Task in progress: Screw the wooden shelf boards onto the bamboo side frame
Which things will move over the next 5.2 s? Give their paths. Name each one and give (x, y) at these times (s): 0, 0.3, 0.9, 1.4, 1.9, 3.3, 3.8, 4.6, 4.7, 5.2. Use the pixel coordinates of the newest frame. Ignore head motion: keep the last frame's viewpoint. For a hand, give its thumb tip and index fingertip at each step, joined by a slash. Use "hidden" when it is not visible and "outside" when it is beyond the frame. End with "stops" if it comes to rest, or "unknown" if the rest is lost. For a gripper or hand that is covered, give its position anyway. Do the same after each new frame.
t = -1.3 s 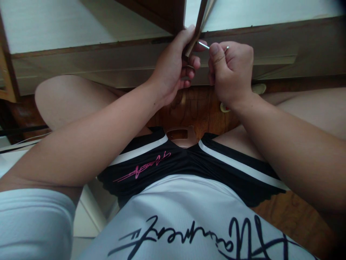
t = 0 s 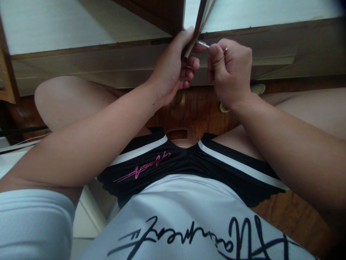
silver hex key: (209, 48) (209, 48) (204, 46) (204, 48) (206, 51) (202, 48) stops
left hand: (190, 29)/(206, 51) (191, 29)/(209, 54) (191, 24)/(204, 48) (189, 25)/(201, 50) (188, 26)/(198, 56) stops
right hand: (214, 42)/(209, 72) (214, 44)/(208, 70) (215, 28)/(205, 74) (208, 44)/(208, 74) (209, 48)/(210, 74) (206, 37)/(207, 71) (208, 35)/(210, 70) (208, 41)/(207, 73) stops

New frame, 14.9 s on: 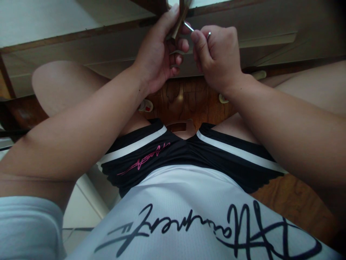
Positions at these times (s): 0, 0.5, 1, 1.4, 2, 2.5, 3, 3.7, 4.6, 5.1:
right hand: (194, 29)/(195, 61) (198, 21)/(207, 50) (195, 24)/(201, 60) (196, 19)/(200, 57) (201, 20)/(210, 46) (195, 23)/(201, 55) (198, 21)/(207, 50) (201, 25)/(213, 45) (191, 29)/(200, 56) (191, 29)/(205, 54)

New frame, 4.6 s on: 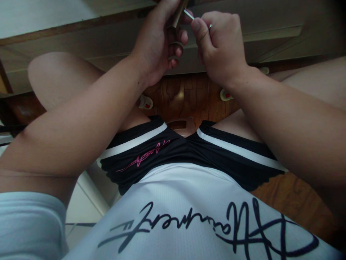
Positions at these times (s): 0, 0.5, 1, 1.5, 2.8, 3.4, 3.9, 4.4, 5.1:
silver hex key: (193, 19) (192, 22) (191, 27) (196, 17) (195, 17) (193, 16) (193, 15) (195, 18) (192, 16)
right hand: (192, 20)/(202, 50) (193, 20)/(207, 48) (190, 26)/(202, 53) (198, 14)/(206, 49) (196, 14)/(204, 49) (196, 10)/(206, 47) (197, 10)/(208, 43) (196, 16)/(205, 41) (199, 9)/(213, 33)

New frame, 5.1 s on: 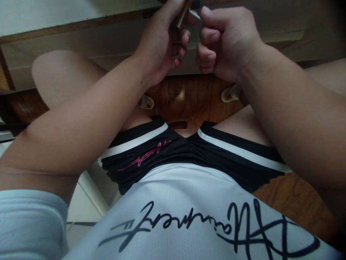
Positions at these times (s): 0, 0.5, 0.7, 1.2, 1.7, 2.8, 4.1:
left hand: outside/(195, 21) outside/(196, 22) outside/(196, 22) outside/(197, 23) outside/(201, 24) outside/(197, 23) outside/(198, 25)
right hand: (204, 9)/(218, 34) (200, 8)/(209, 45) (197, 5)/(205, 50) (201, 14)/(207, 47) (204, 10)/(206, 23) (205, 9)/(212, 41) (206, 6)/(209, 39)

